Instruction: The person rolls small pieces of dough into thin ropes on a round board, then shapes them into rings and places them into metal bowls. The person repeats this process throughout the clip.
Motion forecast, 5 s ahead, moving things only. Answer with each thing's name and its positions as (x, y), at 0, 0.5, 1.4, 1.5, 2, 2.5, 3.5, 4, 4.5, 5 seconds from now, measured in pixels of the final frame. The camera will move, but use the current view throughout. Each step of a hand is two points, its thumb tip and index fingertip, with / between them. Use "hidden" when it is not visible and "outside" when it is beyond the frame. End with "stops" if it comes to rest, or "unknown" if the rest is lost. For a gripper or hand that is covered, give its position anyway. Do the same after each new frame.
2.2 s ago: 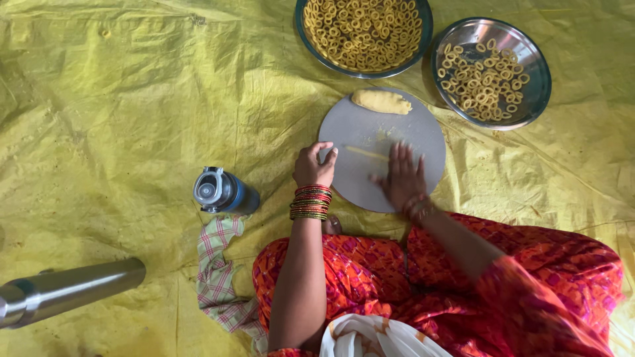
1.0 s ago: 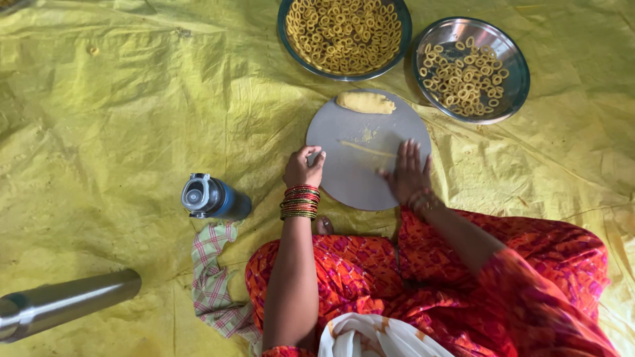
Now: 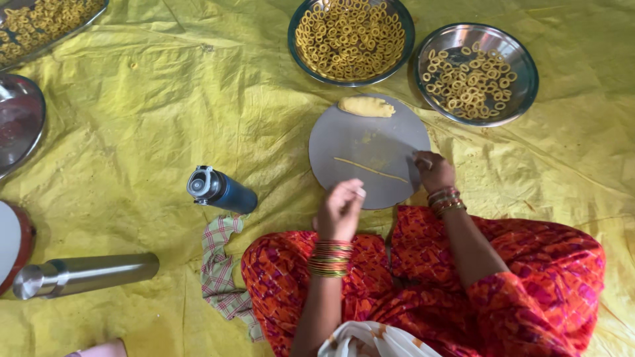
thin dough rope: (370, 170) (369, 172) (358, 169) (359, 169) (374, 170) (375, 163) (375, 169) (384, 166) (381, 161) (376, 160)
left hand: (364, 189)/(359, 183) (336, 171)/(334, 158) (329, 168)/(332, 166) (330, 169)/(332, 167) (363, 164)/(360, 157) (362, 165)/(362, 158) (366, 175)/(367, 163) (361, 178)/(357, 161) (367, 172)/(362, 162) (367, 172)/(368, 162)
right hand: (419, 162)/(418, 157) (393, 171)/(386, 161) (375, 176)/(374, 165) (376, 176)/(373, 163) (370, 186)/(371, 168) (379, 174)/(379, 162) (377, 174)/(376, 164) (394, 168)/(389, 150) (386, 170)/(383, 153) (379, 176)/(373, 171)

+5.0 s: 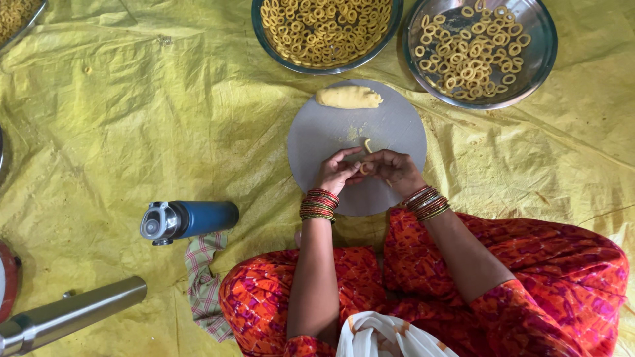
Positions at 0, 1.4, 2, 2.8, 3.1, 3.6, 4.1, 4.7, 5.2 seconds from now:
thin dough rope: (369, 148) (372, 162) (367, 157) (363, 163) (362, 163) (363, 164) (378, 153) stops
left hand: (359, 164)/(361, 150) (360, 175)/(367, 164) (355, 163)/(353, 155) (358, 163)/(361, 159) (360, 165)/(362, 159) (363, 168)/(362, 161) (360, 163)/(359, 156) (356, 158)/(361, 152) (355, 158)/(354, 151)
right hand: (374, 166)/(367, 161) (384, 161)/(378, 159) (384, 159)/(381, 155) (370, 172)/(366, 163) (369, 169)/(368, 161) (371, 167)/(369, 160) (385, 161)/(376, 147) (376, 166)/(370, 162) (428, 128)/(435, 109)

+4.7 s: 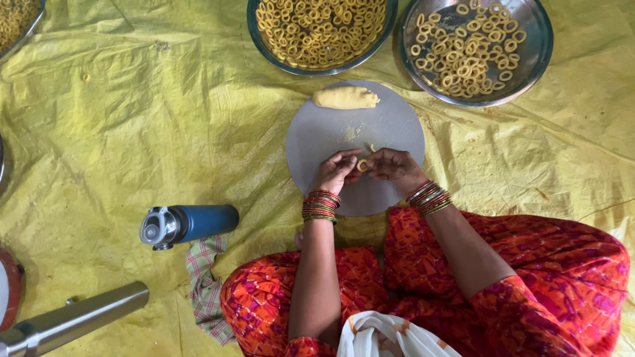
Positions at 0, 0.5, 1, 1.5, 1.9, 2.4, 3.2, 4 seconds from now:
thin dough rope: (373, 149) (373, 149) (373, 160) (369, 159) stops
left hand: (355, 158)/(360, 152) (354, 158)/(353, 150) (353, 171)/(359, 153) (361, 162)/(366, 156) (361, 163)/(362, 158) (352, 154)/(355, 148) (361, 159)/(364, 155) (359, 159)/(361, 148)
right hand: (375, 165)/(369, 162) (427, 126)/(433, 107) (380, 162)/(379, 156) (386, 155)/(380, 153) (384, 157)/(380, 148) (377, 160)/(376, 152) (369, 165)/(374, 156) (376, 155)/(369, 154)

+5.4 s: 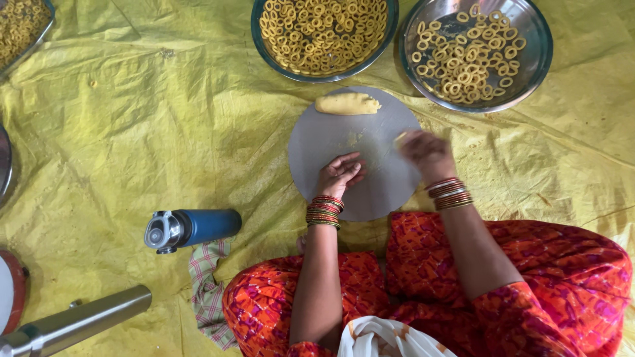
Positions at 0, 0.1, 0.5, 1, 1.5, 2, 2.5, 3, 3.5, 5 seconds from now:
thick yellow dough log: (347, 103) (347, 103) (347, 103) (343, 110) (348, 126) (351, 158) (351, 179) stops
left hand: (357, 166)/(357, 154) (357, 166)/(357, 155) (345, 164)/(343, 162) (322, 172)/(319, 151) (320, 167)/(313, 147) (315, 174)/(312, 155) (368, 183)/(357, 149) (371, 160)/(356, 140) (367, 155)/(355, 136) (303, 162)/(302, 156)
right hand: (423, 130)/(412, 122) (465, 116)/(458, 99) (383, 154)/(387, 128) (328, 90)/(354, 40) (324, 136)/(340, 96) (344, 205)/(347, 172) (378, 176)/(380, 152) (373, 188)/(375, 162) (371, 185)/(378, 168) (342, 201)/(342, 167)

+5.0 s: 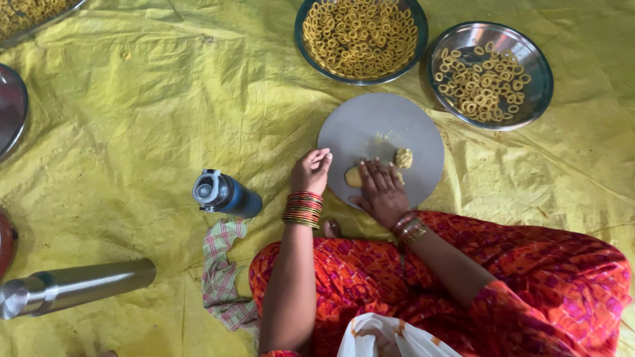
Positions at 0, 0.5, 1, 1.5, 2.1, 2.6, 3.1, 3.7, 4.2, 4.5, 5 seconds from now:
thick yellow dough log: (371, 177) (404, 88) (390, 103) stops
small dough piece: (403, 158) (403, 158) (383, 147) (389, 143) (397, 139) (380, 180) (387, 171) (382, 183) (377, 193) (381, 189) (406, 163)
left hand: (329, 154)/(326, 149) (324, 138)/(319, 129) (325, 138)/(321, 129) (338, 162)/(330, 150) (346, 180)/(335, 171) (346, 180)/(333, 166) (349, 179)/(339, 168) (342, 175)/(340, 153) (352, 171)/(357, 157) (375, 189)/(374, 187) (370, 170)/(370, 174)
right hand: (355, 197)/(364, 165) (383, 107)/(395, 80) (376, 149)/(409, 129) (401, 115)/(440, 104) (399, 126)/(434, 111) (358, 209)/(382, 176) (365, 189)/(398, 161) (378, 138)/(419, 117) (382, 206)/(387, 190) (381, 195)/(378, 184) (411, 165)/(417, 150)

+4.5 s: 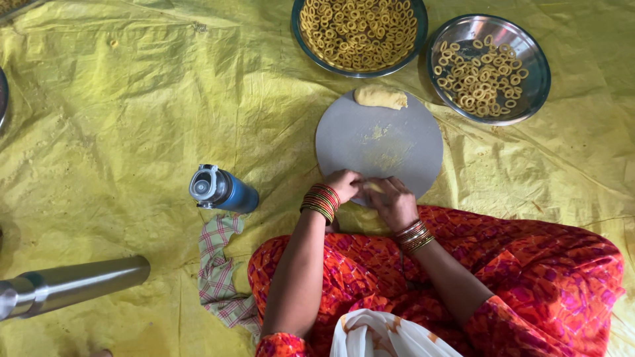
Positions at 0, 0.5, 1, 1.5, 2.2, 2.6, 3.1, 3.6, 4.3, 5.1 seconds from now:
small dough piece: (374, 186) (396, 158) (398, 157) (398, 157) (398, 157) (392, 160) (384, 163) (376, 165) (385, 166) (382, 162)
left hand: (367, 186)/(365, 184) (361, 167)/(361, 171) (363, 171)/(341, 130) (347, 140)/(321, 128) (344, 143)/(328, 133) (346, 143)/(328, 131) (343, 141)/(325, 129) (345, 143)/(328, 133) (341, 142)/(317, 129) (344, 144)/(322, 131)
right hand: (374, 193)/(371, 182) (400, 160)/(406, 145) (363, 179)/(357, 152) (378, 91)/(383, 68) (383, 106)/(403, 72) (371, 173)/(396, 143) (351, 202)/(376, 169) (364, 170)/(396, 147) (371, 187)/(402, 162) (371, 183)/(400, 157)

